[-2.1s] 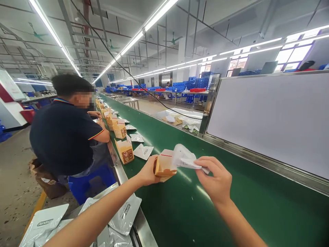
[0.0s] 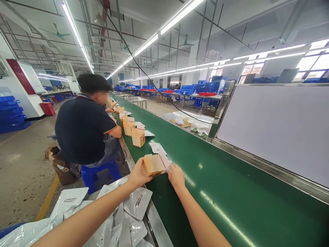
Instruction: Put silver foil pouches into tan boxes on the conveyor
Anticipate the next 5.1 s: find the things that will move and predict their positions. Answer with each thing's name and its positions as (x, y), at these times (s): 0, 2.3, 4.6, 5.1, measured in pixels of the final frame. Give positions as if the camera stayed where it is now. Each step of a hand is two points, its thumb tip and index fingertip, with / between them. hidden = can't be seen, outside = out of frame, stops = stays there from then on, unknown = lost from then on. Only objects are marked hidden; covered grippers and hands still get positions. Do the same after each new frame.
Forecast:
silver foil pouch: (158, 148) (173, 166) hidden hidden
right hand: (167, 166)/(170, 163) (178, 168)/(178, 166) unknown

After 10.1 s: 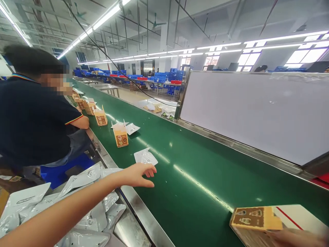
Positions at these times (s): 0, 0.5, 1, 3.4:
tan cardboard box: (121, 135) (121, 135) (130, 139) hidden
silver foil pouch: (145, 158) (145, 158) (151, 166) hidden
left hand: (153, 187)/(156, 175) (121, 147)/(109, 137) (133, 150)/(131, 135) (115, 138)/(99, 130)

